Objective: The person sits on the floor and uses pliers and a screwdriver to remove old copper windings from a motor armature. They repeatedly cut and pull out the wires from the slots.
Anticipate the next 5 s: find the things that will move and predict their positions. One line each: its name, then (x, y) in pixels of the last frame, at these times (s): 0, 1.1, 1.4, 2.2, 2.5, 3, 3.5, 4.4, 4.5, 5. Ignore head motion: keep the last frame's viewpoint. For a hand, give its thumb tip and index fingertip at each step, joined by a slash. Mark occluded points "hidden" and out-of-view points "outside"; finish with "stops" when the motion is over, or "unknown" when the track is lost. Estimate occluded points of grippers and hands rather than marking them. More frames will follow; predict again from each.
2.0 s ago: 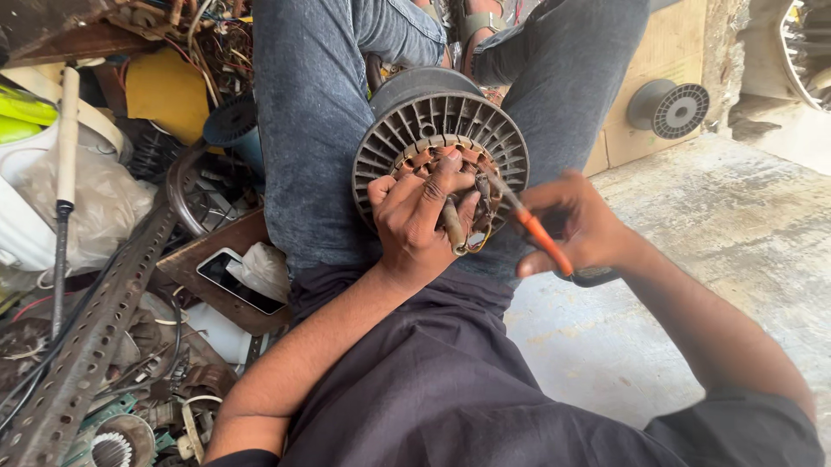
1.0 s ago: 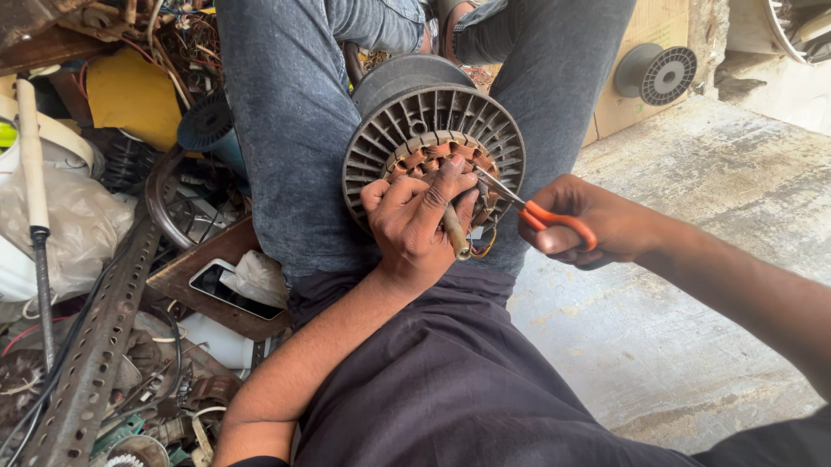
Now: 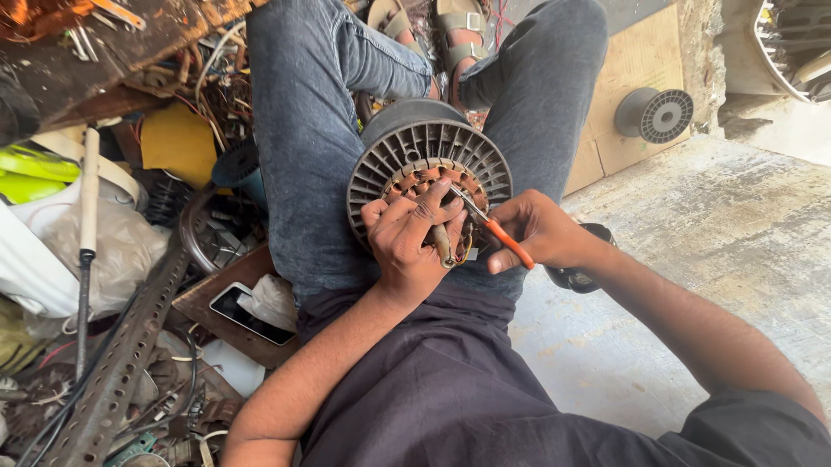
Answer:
orange-handled scissors: (493, 227) (524, 263) (528, 260) (553, 274) (554, 228) (527, 246) outside (275, 461) outside (247, 326)
copper-wound motor stator with shaft: (435, 208) (446, 237) (448, 235) (454, 231) (453, 217) (435, 242) (416, 258) (416, 258) (416, 258) (423, 236)
left hand: (461, 213)/(446, 180) (459, 212)/(473, 203) (460, 215)/(454, 212) (466, 212)/(455, 193) (452, 242)/(453, 220) (459, 286)/(456, 245) (388, 348)/(375, 251) (372, 327)/(366, 274) (366, 330)/(362, 276) (324, 245)/(308, 192)
right hand: (492, 271)/(497, 253) (499, 268)/(494, 251) (506, 265)/(499, 250) (517, 278)/(519, 250) (517, 229)/(544, 199) (508, 214)/(546, 204) (337, 323)/(343, 299) (342, 314)/(334, 296) (341, 311)/(332, 295) (371, 307)/(376, 287)

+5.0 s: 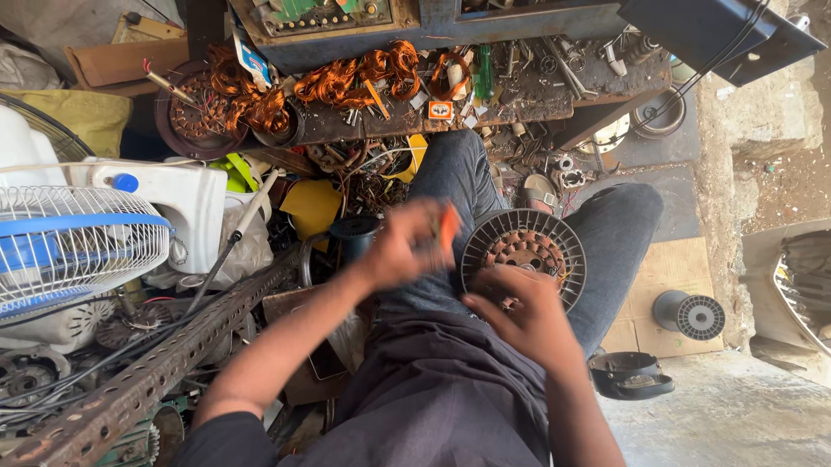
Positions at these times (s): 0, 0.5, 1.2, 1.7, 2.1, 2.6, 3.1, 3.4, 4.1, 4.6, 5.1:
orange-handled scissors: (448, 223) (402, 97) (441, 94) stops
copper-wound motor stator with shaft: (525, 266) (535, 266) (552, 263) (536, 255) (529, 256) (514, 258) (537, 258) (541, 257) (554, 260) (562, 254) (566, 257)
left hand: (450, 250)/(452, 214) (407, 116)/(401, 83) (544, 283)/(550, 241) (538, 270)/(543, 242) (520, 255)/(530, 223) (506, 262)/(516, 231) (533, 265)/(550, 244) (548, 271)/(567, 250) (567, 267)/(577, 245) (574, 271)/(580, 242) (577, 273)/(574, 263)
right hand: (472, 302)/(483, 286) (648, 312)/(664, 308) (559, 291)/(571, 260) (542, 274)/(551, 265) (542, 267)/(548, 253) (540, 273)/(546, 245) (547, 273)/(560, 254) (550, 274)/(562, 255) (559, 276)/(569, 257) (578, 276)/(583, 267) (566, 289)/(569, 265)

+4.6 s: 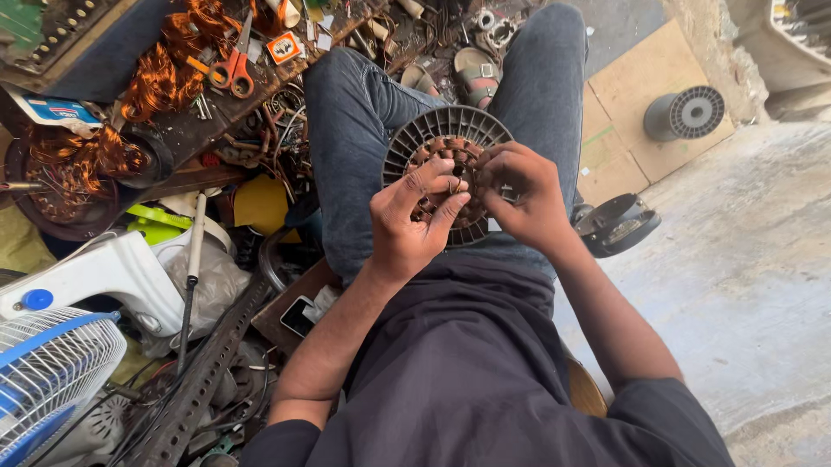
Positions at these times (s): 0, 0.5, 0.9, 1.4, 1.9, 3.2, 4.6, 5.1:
left hand: (465, 195)/(450, 163) (470, 194)/(458, 187) (473, 211)/(472, 181) (452, 242)/(473, 150) (479, 222)/(442, 147) (461, 205)/(461, 195) (466, 204)/(460, 196) (468, 198)/(464, 190)
right hand: (485, 191)/(484, 179) (478, 210)/(468, 184) (484, 209)/(482, 192) (492, 199)/(475, 177) (479, 221)/(494, 215) (483, 209)/(484, 199) (463, 213)/(480, 156) (477, 203)/(475, 186)

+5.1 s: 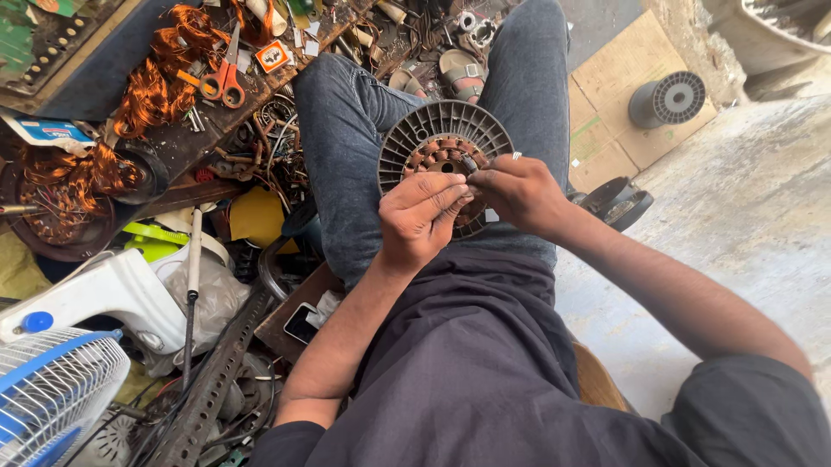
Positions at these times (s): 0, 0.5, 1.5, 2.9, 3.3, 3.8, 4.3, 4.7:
copper-wound motor stator with shaft: (447, 178) (446, 171) (435, 152) (438, 177) (442, 183) (433, 176) (438, 165) (432, 169)
left hand: (469, 192)/(464, 185) (474, 194)/(462, 182) (475, 178)/(460, 166) (462, 200)/(452, 177) (459, 198)/(455, 182) (454, 184)/(461, 168) (464, 220)/(438, 170) (435, 194)/(428, 187)
right hand: (477, 199)/(475, 181) (484, 209)/(481, 183) (457, 196)/(464, 183) (472, 197)/(464, 177) (480, 198)/(467, 170) (462, 203)/(464, 179) (472, 196)/(466, 153) (451, 193)/(431, 167)

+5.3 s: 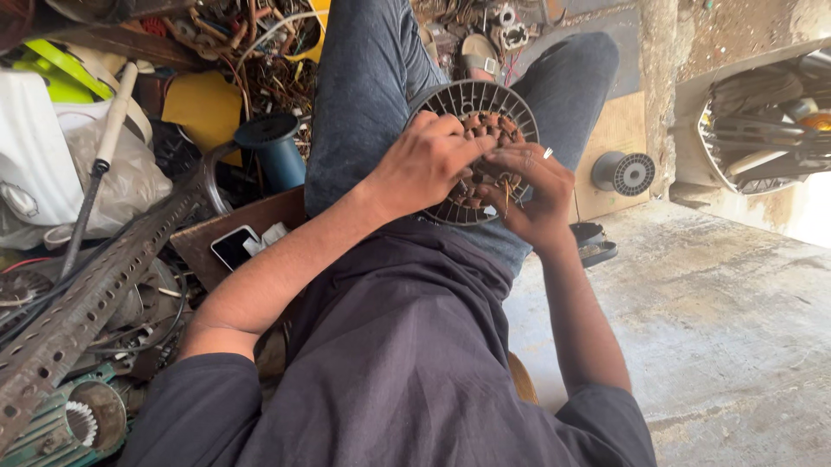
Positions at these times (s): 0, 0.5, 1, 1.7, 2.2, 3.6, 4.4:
copper-wound motor stator with shaft: (483, 157) (488, 167) (478, 153) (492, 170) (491, 193) (503, 156) (496, 155)
left hand: (469, 162)/(488, 137) (481, 156)/(518, 125) (454, 162)/(471, 138) (463, 193)/(467, 174) (478, 198)/(474, 171) (536, 169)/(508, 164) (530, 193)/(526, 178)
right hand: (482, 183)/(493, 158) (499, 165)/(498, 160) (472, 164)/(487, 155) (472, 148)/(485, 177) (493, 209)/(502, 166) (524, 185)/(535, 194) (525, 186)/(539, 183)

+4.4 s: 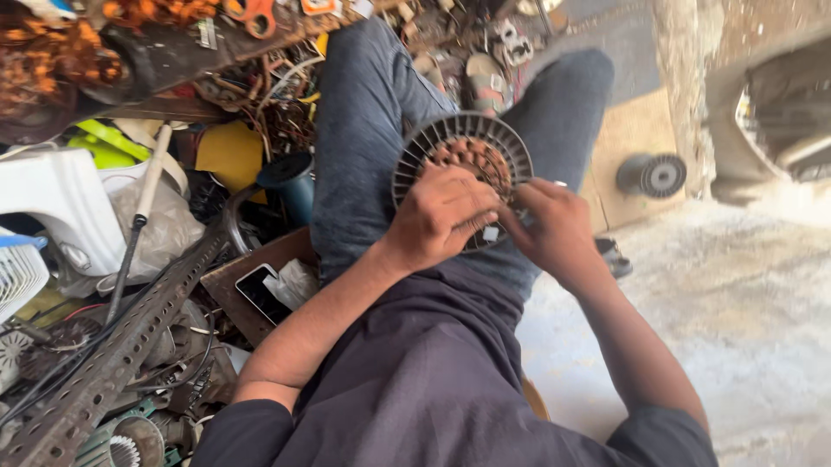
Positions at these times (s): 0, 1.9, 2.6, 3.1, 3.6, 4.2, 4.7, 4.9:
copper-wound motor stator with shaft: (467, 179) (443, 184) (485, 181) (497, 175) (511, 168) (499, 163) (492, 170) (499, 171)
left hand: (499, 217)/(494, 202) (484, 237)/(482, 227) (503, 219)/(501, 219) (492, 198)/(507, 170) (489, 202)/(507, 152) (484, 213)/(498, 148) (492, 208)/(506, 162) (501, 223)/(507, 189)
right hand: (503, 205)/(517, 201) outside (548, 179)/(554, 165) (517, 216)/(530, 207) (530, 186)/(538, 180) (536, 186)/(536, 172) (515, 200)/(526, 194) (533, 194)/(537, 179)

